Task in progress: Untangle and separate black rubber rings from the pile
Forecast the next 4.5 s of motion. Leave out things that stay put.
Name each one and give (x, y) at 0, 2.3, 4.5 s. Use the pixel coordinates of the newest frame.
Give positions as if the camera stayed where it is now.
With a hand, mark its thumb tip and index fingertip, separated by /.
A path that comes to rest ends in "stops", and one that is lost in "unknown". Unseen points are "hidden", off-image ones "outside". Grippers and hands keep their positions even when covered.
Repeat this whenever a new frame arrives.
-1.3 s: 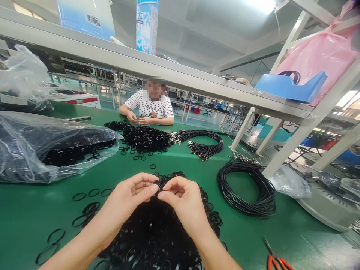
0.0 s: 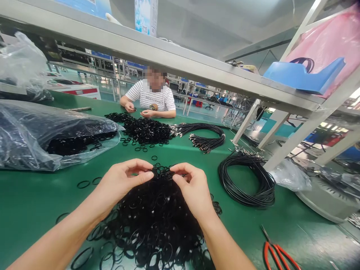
left hand: (155, 173)/(151, 170) (109, 183)/(114, 180) (106, 189)/(107, 185)
right hand: (176, 178)/(169, 172) (112, 250)/(114, 259) unknown

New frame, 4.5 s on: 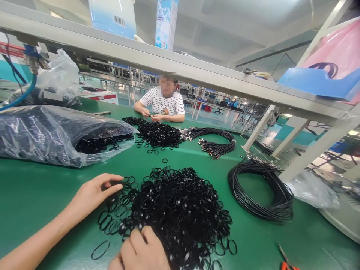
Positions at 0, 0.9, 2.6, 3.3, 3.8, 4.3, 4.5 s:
handful of black rubber rings: hidden hidden (100, 145) (90, 147) (153, 172) (160, 189) (160, 188)
left hand: (123, 185)/(124, 181) (167, 177)/(170, 174) (108, 146)/(106, 143) (86, 134)/(94, 135) (156, 159)/(157, 161) (166, 173)/(164, 173) (165, 173)/(164, 175)

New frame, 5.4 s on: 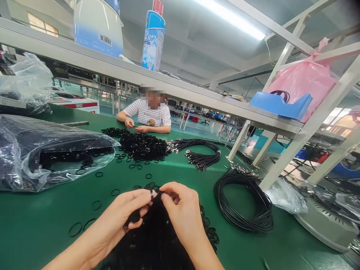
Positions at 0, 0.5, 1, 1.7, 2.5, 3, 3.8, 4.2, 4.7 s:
handful of black rubber rings: (134, 217) (134, 209) (138, 212) (135, 211) (135, 211) (136, 218) (134, 218) (137, 216) (132, 208)
left hand: (155, 194)/(155, 202) (156, 193)/(150, 204) (160, 202)/(156, 209) (158, 198)/(152, 208) (159, 199)/(152, 206) (156, 201)/(160, 200) (153, 198)/(159, 195) (155, 191)/(159, 195) (147, 188)/(149, 190)
right hand: (167, 196)/(157, 193) (166, 195)/(162, 194) (168, 198)/(161, 199) (165, 199)/(156, 201) (178, 198)/(170, 202) (170, 200)/(156, 198) (169, 198)/(159, 201) (139, 223)/(143, 218) (166, 197)/(160, 199)

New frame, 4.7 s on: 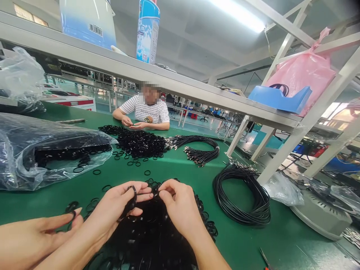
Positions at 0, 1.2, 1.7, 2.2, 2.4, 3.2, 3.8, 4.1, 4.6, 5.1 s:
handful of black rubber rings: (129, 205) (135, 214) (132, 213) (132, 210) (132, 211) (132, 212) (135, 216) (140, 209) (139, 203) (142, 201)
black rubber ring: hidden hidden hidden (156, 193) (157, 195) (179, 186) hidden hidden hidden hidden
left hand: (144, 185)/(147, 186) (152, 186)/(158, 205) (150, 183)/(158, 192) (151, 182)/(155, 198) (155, 191)/(150, 206) (154, 191)/(146, 206) (147, 183)/(155, 188) (152, 186)/(162, 193) (152, 188)/(156, 189) (151, 185)/(153, 190)
right hand: (164, 193)/(158, 195) (159, 199)/(151, 200) (162, 197)/(150, 198) (162, 190)/(157, 194) (164, 189)/(157, 190) (173, 185)/(171, 191) (141, 217)/(145, 218) (163, 196)/(158, 202) (173, 190)/(167, 194) (163, 191)/(157, 189)

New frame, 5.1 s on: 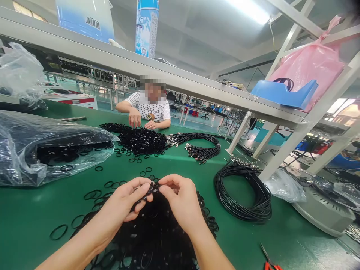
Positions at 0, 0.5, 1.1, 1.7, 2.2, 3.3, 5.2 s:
handful of black rubber rings: (143, 197) (140, 197) (140, 200) (140, 202) (140, 205) (137, 199) hidden
black rubber ring: hidden hidden hidden hidden hidden (158, 193) (148, 199)
left hand: (152, 181)/(154, 186) (158, 188)/(155, 194) (157, 186)/(151, 199) (155, 184)/(153, 198) (157, 185)/(156, 191) (159, 189)/(155, 197) (146, 204)/(152, 202)
right hand: (164, 187)/(158, 185) (167, 186)/(158, 183) (163, 185)/(158, 190) (155, 195)/(155, 200) (160, 190)/(161, 201) (164, 190)/(158, 188) (147, 205)/(151, 204)

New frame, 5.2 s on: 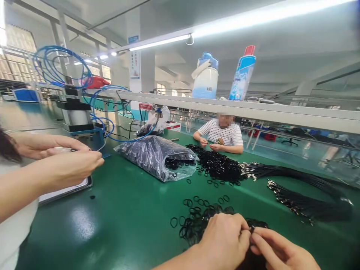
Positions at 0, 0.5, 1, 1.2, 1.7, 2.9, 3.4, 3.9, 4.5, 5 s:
black rubber ring: (251, 230) (252, 234) (254, 233) (249, 221) (252, 222) (252, 221) (252, 221) (252, 221) (253, 225) (254, 224)
left hand: (250, 234)/(253, 235) (251, 240)/(252, 237) (248, 238)/(253, 238) (248, 224)/(253, 234) (254, 225)/(252, 230) (253, 224)/(252, 232) (253, 224)/(255, 233) (251, 223)/(254, 230) (248, 223)/(247, 234) (253, 224)/(252, 229)

